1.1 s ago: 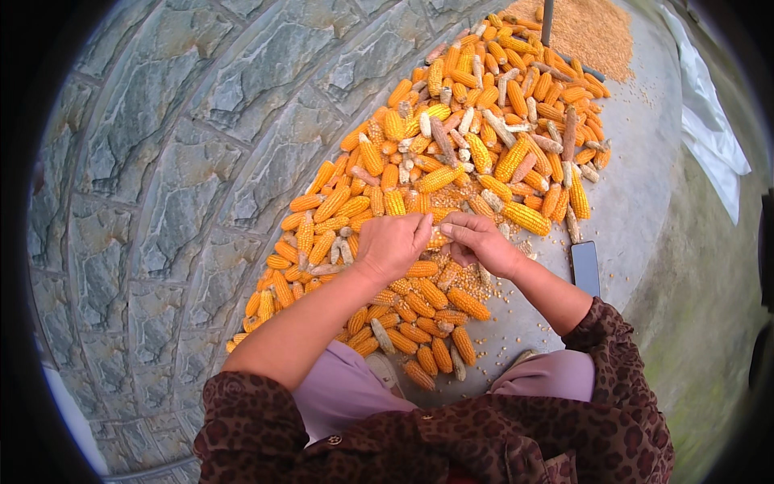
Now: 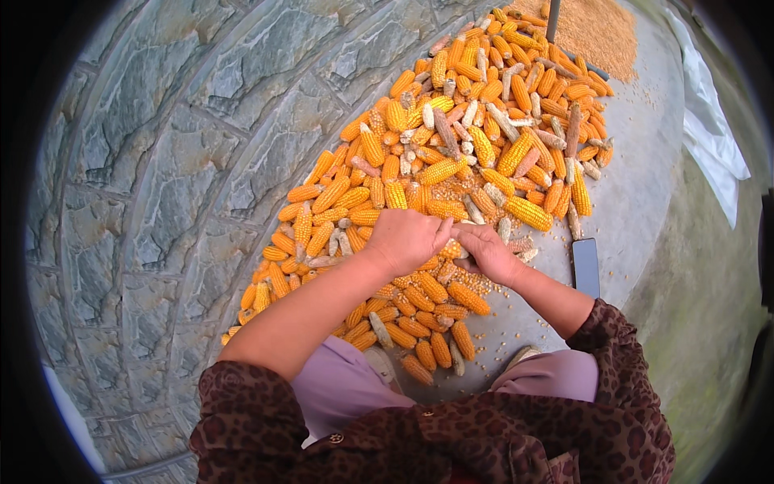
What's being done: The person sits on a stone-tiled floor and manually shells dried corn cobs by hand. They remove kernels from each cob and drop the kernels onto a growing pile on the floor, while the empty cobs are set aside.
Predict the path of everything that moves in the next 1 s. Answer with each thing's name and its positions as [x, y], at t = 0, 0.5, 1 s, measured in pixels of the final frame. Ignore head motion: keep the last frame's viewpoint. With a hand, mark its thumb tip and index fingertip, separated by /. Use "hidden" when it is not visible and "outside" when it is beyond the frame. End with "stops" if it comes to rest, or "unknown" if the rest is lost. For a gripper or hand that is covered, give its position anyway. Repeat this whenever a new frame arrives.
partly shelled corn cob: [450, 246] [451, 247] [448, 222]
left hand: [448, 219]/[425, 239] [451, 221]/[426, 241] [445, 214]/[453, 227]
right hand: [453, 230]/[447, 244] [455, 230]/[452, 248] [471, 205]/[458, 200]

